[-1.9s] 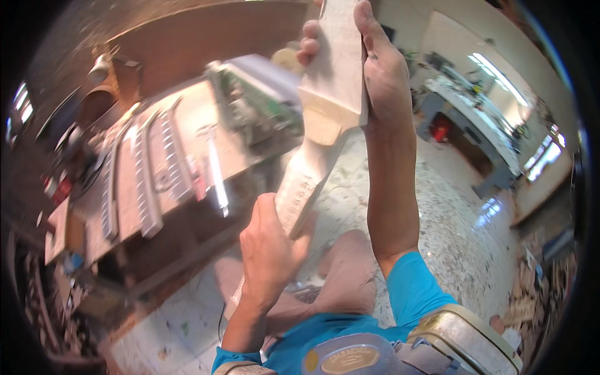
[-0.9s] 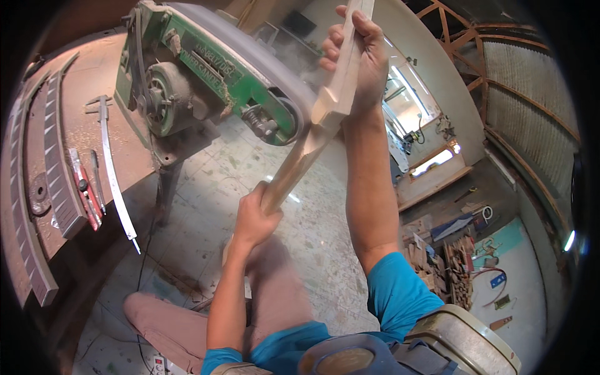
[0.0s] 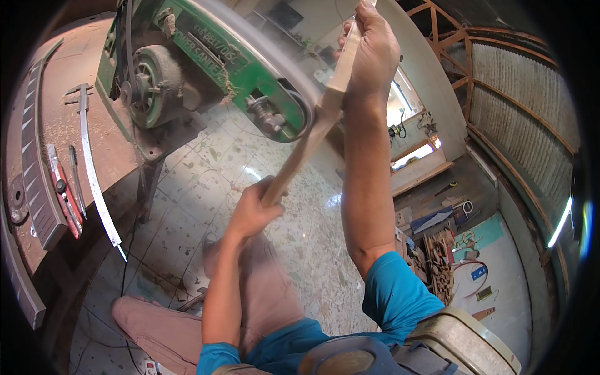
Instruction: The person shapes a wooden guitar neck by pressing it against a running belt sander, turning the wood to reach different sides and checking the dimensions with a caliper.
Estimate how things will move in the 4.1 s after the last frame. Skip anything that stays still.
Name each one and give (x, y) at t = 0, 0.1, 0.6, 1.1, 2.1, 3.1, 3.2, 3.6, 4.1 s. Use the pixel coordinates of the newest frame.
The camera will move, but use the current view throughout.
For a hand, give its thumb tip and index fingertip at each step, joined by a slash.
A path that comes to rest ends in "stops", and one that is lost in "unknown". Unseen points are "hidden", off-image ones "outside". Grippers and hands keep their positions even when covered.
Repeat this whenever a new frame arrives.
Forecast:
wooden guitar neck: (284, 178) (284, 178) (283, 188) (281, 187) (282, 184) (290, 176) (293, 169) (320, 160) (379, 181)
left hand: (279, 207)/(281, 193) (279, 206)/(281, 193) (277, 214)/(268, 198) (278, 213)/(269, 195) (279, 209)/(275, 193) (286, 209)/(287, 195) (290, 200)/(286, 190) (309, 206)/(294, 174) (359, 174)/(411, 152)
right hand: (373, 3)/(353, 5) (370, 6)/(350, 6) (381, 13)/(353, 2) (375, 12)/(354, 5) (368, 13)/(352, 15) (362, 12)/(357, 22) (347, 9)/(352, 21) (348, 148)/(329, 136) (375, 194)/(364, 182)

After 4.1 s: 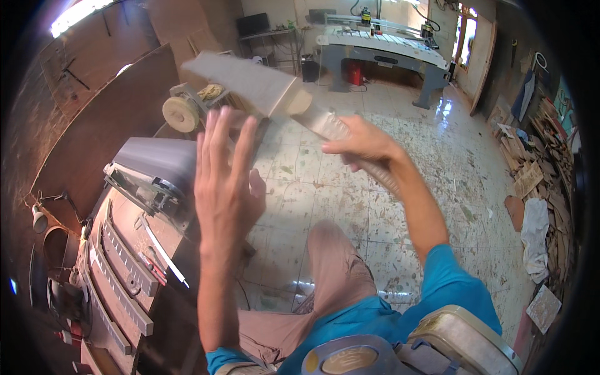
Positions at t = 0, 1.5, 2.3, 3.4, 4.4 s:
wooden guitar neck: (333, 129) (191, 144) (187, 145) (212, 120) (272, 159)
left hand: (244, 172)/(250, 117) (247, 208)/(231, 199) (253, 205)/(258, 193) (255, 198)/(261, 183) (278, 252)/(239, 244)
right hand: (326, 152)/(326, 140) (142, 92)/(152, 103) (125, 127)/(145, 106) (170, 88)/(192, 76) (321, 50)/(286, 60)

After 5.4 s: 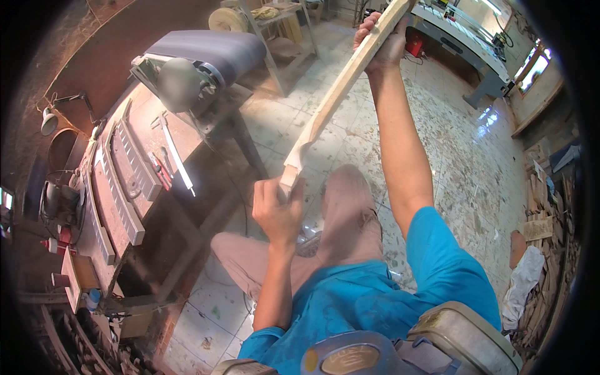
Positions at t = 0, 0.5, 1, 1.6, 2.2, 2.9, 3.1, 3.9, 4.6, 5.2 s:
wooden guitar neck: (336, 94) (330, 99) (326, 87) (320, 96) (286, 102) (289, 97) (291, 98) (292, 102) (285, 101) (286, 98)
left hand: (300, 182)/(283, 181) (294, 185)/(279, 189) (305, 178)/(273, 161) (320, 171)/(316, 147) (304, 159)/(305, 142) (317, 152)/(322, 137) (319, 153)/(324, 138) (323, 152)/(328, 139) (312, 150)/(303, 139) (314, 153)/(304, 140)
right hand: (410, 21)/(375, 15) (400, 24)/(367, 25) (379, 25)/(338, 31) outside outside outside outside outside outside outside

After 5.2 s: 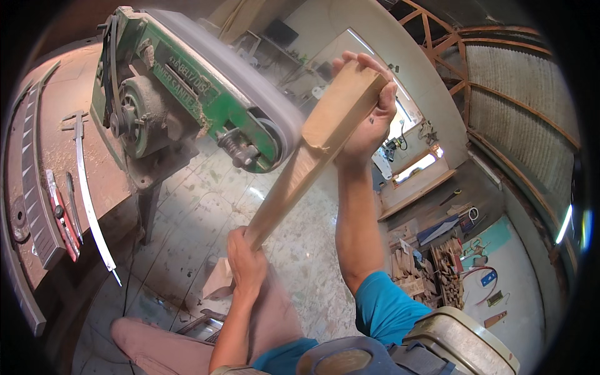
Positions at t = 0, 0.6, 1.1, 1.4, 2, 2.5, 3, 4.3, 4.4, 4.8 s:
left hand: (253, 245)/(246, 230) (254, 242)/(247, 229) (249, 239)/(245, 226) (251, 241)/(248, 227) (252, 240)/(249, 228) (254, 244)/(255, 231) (257, 256)/(262, 242) (260, 260)/(265, 244) (259, 256)/(261, 240) (255, 245)/(247, 233)
right hand: (397, 85)/(360, 57) (393, 88)/(356, 54) (389, 87)/(355, 56) (385, 82)/(355, 52) (380, 78)/(350, 52) (364, 67)/(347, 54) (344, 64)/(346, 56) (327, 68)/(348, 54) (330, 66)/(344, 48) (370, 82)/(353, 50)

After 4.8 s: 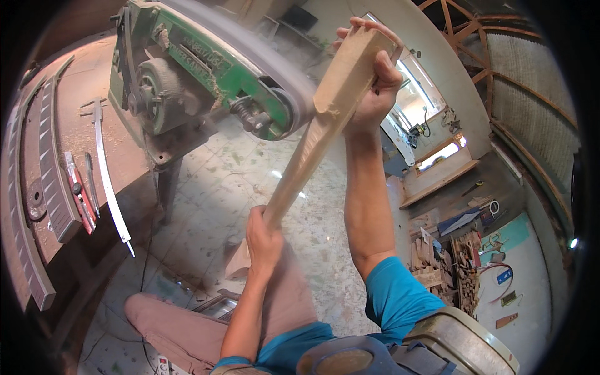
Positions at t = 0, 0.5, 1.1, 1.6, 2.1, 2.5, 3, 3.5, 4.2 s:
wooden guitar neck: (298, 173) (295, 176) (292, 177) (288, 179) (288, 177) (286, 176) (286, 175) (285, 178) (291, 172)
left hand: (273, 222)/(266, 210) (264, 231)/(257, 212) (260, 228)/(253, 212) (258, 225)/(252, 210) (259, 224)/(254, 211) (257, 228)/(256, 212) (257, 228)/(258, 212) (256, 225)/(259, 211) (271, 226)/(268, 215)
right hand: (383, 54)/(365, 23) (404, 75)/(383, 37) (401, 71)/(382, 35) (398, 70)/(379, 36) (393, 66)/(375, 35) (391, 65)/(372, 31) (386, 61)/(374, 30) (382, 59)/(366, 34) (361, 46)/(358, 29)

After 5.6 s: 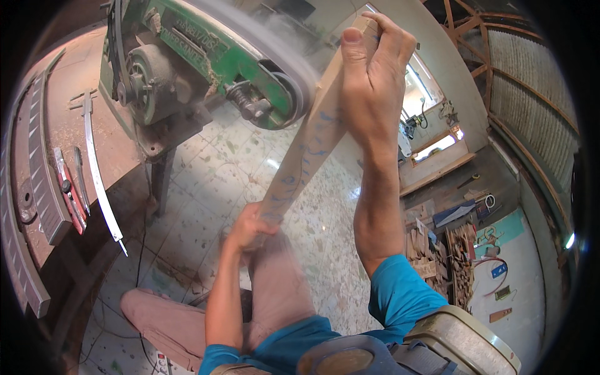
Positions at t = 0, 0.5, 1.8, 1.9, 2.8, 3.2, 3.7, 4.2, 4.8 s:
wooden guitar neck: (298, 169) (293, 158) (292, 160) (292, 159) (335, 145) (384, 159) (399, 155) (400, 172) (348, 215)
left hand: (272, 231)/(278, 216) (264, 218)/(262, 206) (255, 216)/(245, 203) (255, 215)/(246, 203) (303, 206)/(284, 185) (311, 205)/(298, 183) (318, 200)/(313, 184) (371, 196)/(365, 165) (386, 258)/(395, 203)
right hand: (352, 29)/(366, 13) (385, 38)/(372, 9) (398, 71)/(374, 24) (396, 70)/(373, 23) (366, 158)/(337, 138) (404, 153)/(365, 154) (420, 151)/(384, 154) (416, 186)/(379, 189) (324, 224)/(316, 203)

